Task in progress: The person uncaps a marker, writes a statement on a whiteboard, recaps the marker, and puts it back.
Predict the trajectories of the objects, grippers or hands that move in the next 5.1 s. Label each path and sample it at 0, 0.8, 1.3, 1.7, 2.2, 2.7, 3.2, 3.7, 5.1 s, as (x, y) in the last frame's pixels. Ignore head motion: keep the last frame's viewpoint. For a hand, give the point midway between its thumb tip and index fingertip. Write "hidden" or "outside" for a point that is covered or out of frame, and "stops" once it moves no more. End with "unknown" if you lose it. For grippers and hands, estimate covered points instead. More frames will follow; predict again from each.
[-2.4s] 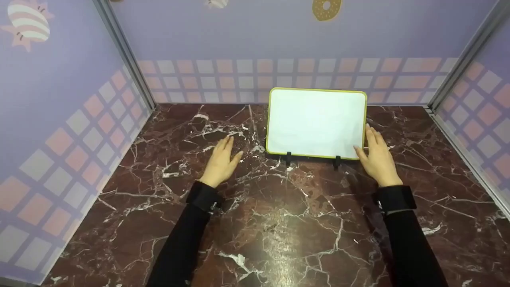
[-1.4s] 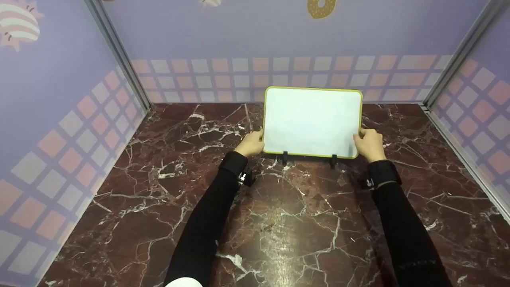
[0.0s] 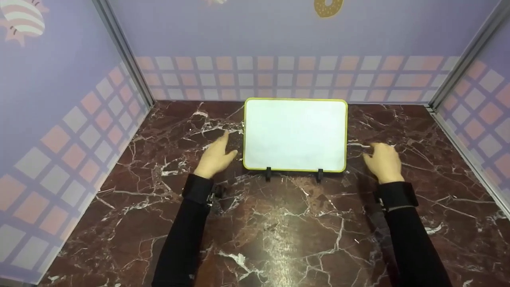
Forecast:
white marker with blue end: hidden (386, 168) (343, 149) (309, 161) (302, 163) (310, 155) (319, 151) (318, 152) (312, 157)
blue marker cap: hidden (376, 157) (324, 140) (284, 163) (279, 166) (271, 161) (223, 142) (213, 153) (222, 168)
right hand: (363, 146) (380, 163) (336, 145) (296, 159) (289, 160) (298, 154) (307, 147) (308, 150) (298, 155)

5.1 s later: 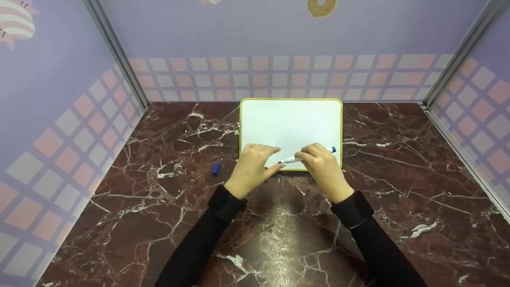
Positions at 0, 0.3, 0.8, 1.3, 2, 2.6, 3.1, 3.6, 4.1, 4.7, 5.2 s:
white marker with blue end: (308, 156) (299, 159) (293, 153) (300, 156) (282, 140) (270, 142) (270, 144) (272, 143) (275, 142) (275, 144) (280, 143)
left hand: (279, 153) (285, 163) (280, 159) (286, 161) (236, 136) (238, 143) stops
right hand: (294, 155) (286, 161) (299, 141) (296, 148) (270, 133) (259, 134) (259, 138) (261, 138) (265, 136) (265, 138) (270, 138)

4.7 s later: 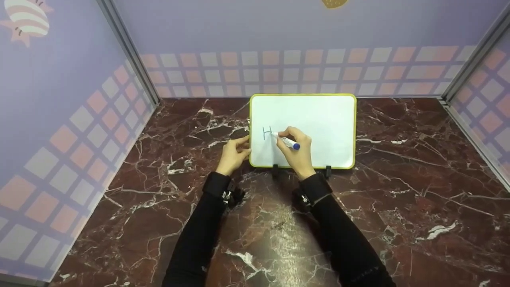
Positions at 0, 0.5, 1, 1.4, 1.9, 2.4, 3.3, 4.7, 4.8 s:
white marker with blue end: (286, 141) (290, 140) (293, 139) (293, 142) (299, 136) (298, 137) (303, 136) (315, 139) (314, 139)
right hand: (276, 135) (280, 135) (283, 133) (282, 138) (287, 129) (286, 131) (292, 128) (304, 134) (303, 134)

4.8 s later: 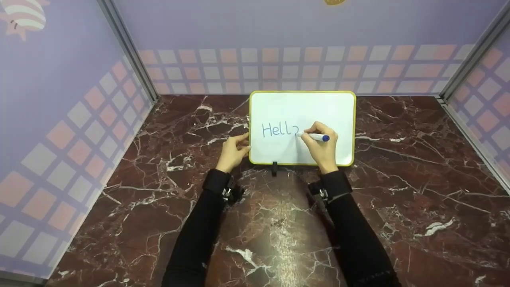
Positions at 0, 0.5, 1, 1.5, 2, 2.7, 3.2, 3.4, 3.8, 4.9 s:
white marker with blue end: (314, 136) (326, 131) (328, 133) (329, 135) (333, 133) (341, 133) (340, 135) (340, 132) (348, 132) (353, 130)
right hand: (303, 132) (318, 125) (317, 126) (322, 129) (324, 127) (334, 126) (334, 129) (333, 125) (341, 126) (346, 122)

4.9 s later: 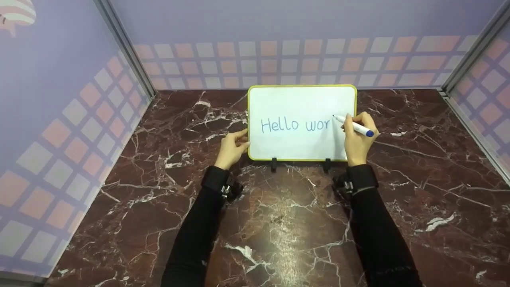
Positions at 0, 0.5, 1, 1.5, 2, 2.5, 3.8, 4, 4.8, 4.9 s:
white marker with blue end: (354, 125) (354, 129) (361, 129) (362, 128) (361, 125) (365, 128) (370, 129) (369, 129) (391, 121) (393, 120)
left hand: (246, 133) (246, 132) (246, 132) (246, 133) (246, 133) (246, 133) (246, 132) (246, 133) (228, 141) (226, 146)
right hand: (346, 117) (348, 122) (357, 121) (357, 122) (353, 117) (361, 122) (365, 124) (364, 124) (384, 114) (388, 113)

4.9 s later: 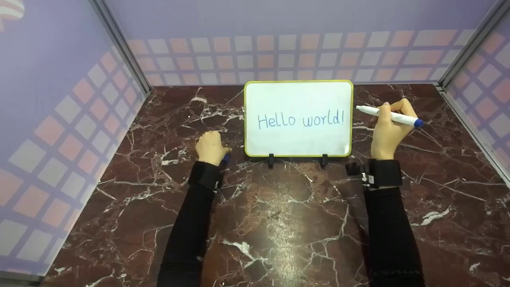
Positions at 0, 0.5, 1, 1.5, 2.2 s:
white marker with blue end: (390, 115) (392, 114) (369, 115) (323, 128) (318, 132)
blue marker cap: (226, 158) (236, 144) (248, 126) (272, 134) (284, 137)
left hand: (223, 142) (219, 141) (250, 120) (273, 131) (286, 135)
right hand: (384, 108) (386, 106) (359, 107) (314, 121) (306, 127)

